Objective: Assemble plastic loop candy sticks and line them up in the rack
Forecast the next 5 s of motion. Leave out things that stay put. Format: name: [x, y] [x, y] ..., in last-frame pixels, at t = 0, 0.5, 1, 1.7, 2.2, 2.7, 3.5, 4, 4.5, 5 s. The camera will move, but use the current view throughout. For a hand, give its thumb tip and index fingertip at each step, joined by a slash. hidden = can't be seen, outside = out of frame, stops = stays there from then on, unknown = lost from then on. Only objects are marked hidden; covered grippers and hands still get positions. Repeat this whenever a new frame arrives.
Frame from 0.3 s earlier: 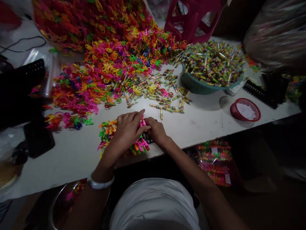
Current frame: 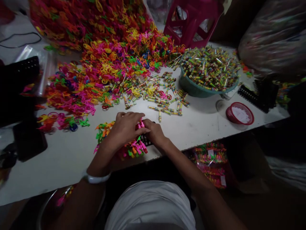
black plastic rack with rows of loop candy sticks: [125, 138] [125, 138] [125, 138] [125, 138] [125, 138] [125, 138] [118, 139] [115, 147] stops
pink and green loop candy stick: [163, 95] [164, 96] [165, 110] [161, 137] [146, 139] [144, 142] [132, 155] stops
yellow loop candy stick: hidden hidden hidden hidden hidden hidden hidden [159, 94] [160, 101] [140, 128]
left hand: [147, 127]/[144, 117] [146, 122]/[140, 118] [143, 127]/[139, 113] [143, 129]/[140, 114] [143, 130]/[142, 115] [142, 129]/[143, 119] [136, 134]/[137, 123] [123, 135]/[124, 124] [132, 141]/[131, 128] [133, 128]/[136, 121]
right hand: [143, 129]/[139, 126] [170, 94]/[167, 93] [163, 116]/[163, 114] [149, 140]/[152, 136] [146, 141]/[143, 140] [144, 144]/[141, 140] [149, 128]/[144, 125] [157, 94]/[157, 89] [155, 105]/[157, 102] [135, 142]/[138, 139]

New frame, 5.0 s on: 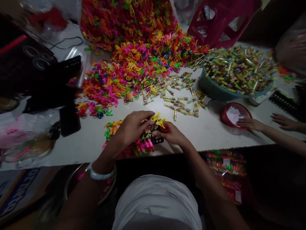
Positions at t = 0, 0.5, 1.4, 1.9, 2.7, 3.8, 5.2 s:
yellow loop candy stick: [158, 121] [161, 118] [148, 124] [148, 124] hidden hidden hidden
yellow and pink loop candy stick: hidden hidden [149, 89] [164, 114] [160, 115] [156, 141] [152, 141]
left hand: [152, 120]/[154, 115] [149, 118]/[149, 110] [150, 119]/[150, 117] [149, 119]/[150, 117] [154, 119]/[155, 114] [149, 126]/[152, 118] [155, 135]/[155, 123]
right hand: [152, 133]/[154, 132] [154, 125]/[154, 123] [151, 92]/[148, 85] [165, 109]/[162, 109] [161, 122]/[164, 119] [155, 144]/[150, 140] [152, 141]/[150, 139]

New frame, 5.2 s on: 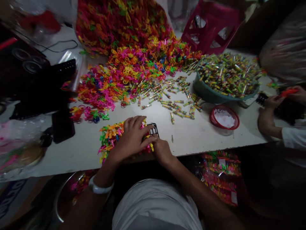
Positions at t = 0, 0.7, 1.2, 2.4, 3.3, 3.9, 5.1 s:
black plastic rack with rows of loop candy sticks: [129, 138] [95, 145] [93, 140] [86, 146] stops
yellow and pink loop candy stick: [150, 145] [121, 151] [121, 151] hidden hidden hidden hidden
pink and green plastic loop toy: hidden hidden hidden [153, 109] [153, 109] [152, 105] [154, 117]
left hand: [153, 139]/[153, 127] [120, 137]/[122, 128] [119, 136]/[121, 128] unknown
right hand: [150, 145]/[148, 143] [138, 81]/[140, 67] [140, 101]/[137, 97] [171, 118]/[166, 113] [171, 124]/[167, 122] [166, 116]/[162, 113] [160, 115]/[165, 119]

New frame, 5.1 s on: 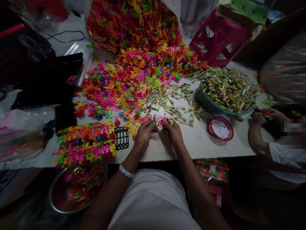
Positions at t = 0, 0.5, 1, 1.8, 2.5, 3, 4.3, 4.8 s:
pink and green plastic loop toy: [157, 121] [139, 151] hidden hidden hidden hidden hidden hidden
clear candy stick tube: [169, 122] [149, 152] [157, 123] [163, 120] [161, 123] [160, 126] [166, 134] [166, 138]
pink, green and red plastic loop toy: hidden hidden [146, 120] [147, 122] [140, 124] [149, 128] [157, 132] [159, 134]
left hand: [156, 122]/[155, 122] [141, 152]/[143, 149] [102, 180]/[102, 180] [143, 126]/[144, 121] [143, 123]/[142, 123] [151, 126]/[150, 127] [157, 129]/[156, 132] [157, 131]/[157, 135]
right hand: [164, 121]/[167, 125] [146, 156]/[144, 154] [157, 125]/[155, 121] [157, 120]/[159, 123] [156, 125]/[157, 121] [154, 129]/[156, 127] [161, 134]/[163, 137] [163, 140]/[162, 140]

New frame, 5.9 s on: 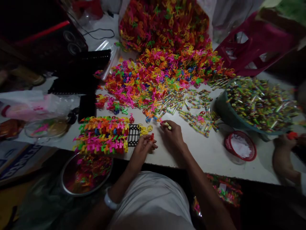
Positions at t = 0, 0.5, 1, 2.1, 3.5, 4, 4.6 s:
orange plastic loop toy: [151, 139] [159, 143] [168, 147] hidden hidden hidden hidden
pink, orange and blue plastic loop toy: [157, 119] [175, 132] [181, 140] [176, 143] [169, 141] [169, 142] [200, 120]
clear candy stick tube: [167, 126] [191, 139] [197, 142] [186, 142] [175, 147] [172, 150] hidden
left hand: [152, 140]/[151, 138] [176, 132]/[172, 130] [173, 148]/[169, 139] [141, 166]/[145, 166] [170, 139]/[167, 141] [169, 140]/[166, 143] [148, 143]/[148, 136]
right hand: [163, 124]/[161, 123] [184, 135]/[180, 137] [192, 139]/[186, 139] [179, 139]/[176, 140] [171, 144]/[167, 141] [168, 147]/[165, 147] [157, 137]/[152, 128]

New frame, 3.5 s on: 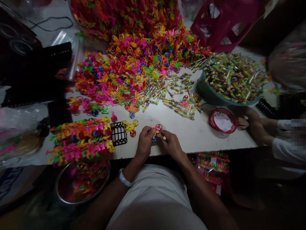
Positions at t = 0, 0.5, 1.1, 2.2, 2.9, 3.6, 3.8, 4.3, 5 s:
pink, orange and blue plastic loop toy: [156, 132] [157, 133] [183, 105] stops
yellow plastic loop toy: [131, 125] [131, 125] [131, 127] [153, 133] [152, 129] [153, 130] [156, 125] [154, 128] [176, 118]
clear candy stick tube: hidden hidden hidden [163, 130] [158, 130] [159, 132] [162, 128] [157, 133] [183, 122]
left hand: [156, 130]/[154, 132] [155, 131]/[153, 135] [136, 139]/[134, 131] [154, 132]/[153, 133] [150, 127]/[150, 129] [152, 128]/[151, 133] [154, 127]/[153, 130] [151, 128]/[150, 131] [147, 131]/[144, 126]
right hand: [158, 135]/[155, 133] [156, 139]/[153, 139] [144, 131]/[137, 123] [157, 128]/[153, 123] [158, 133]/[155, 129] [156, 132]/[158, 131] [159, 130]/[159, 129] [157, 134]/[156, 134] [179, 122]/[180, 120]

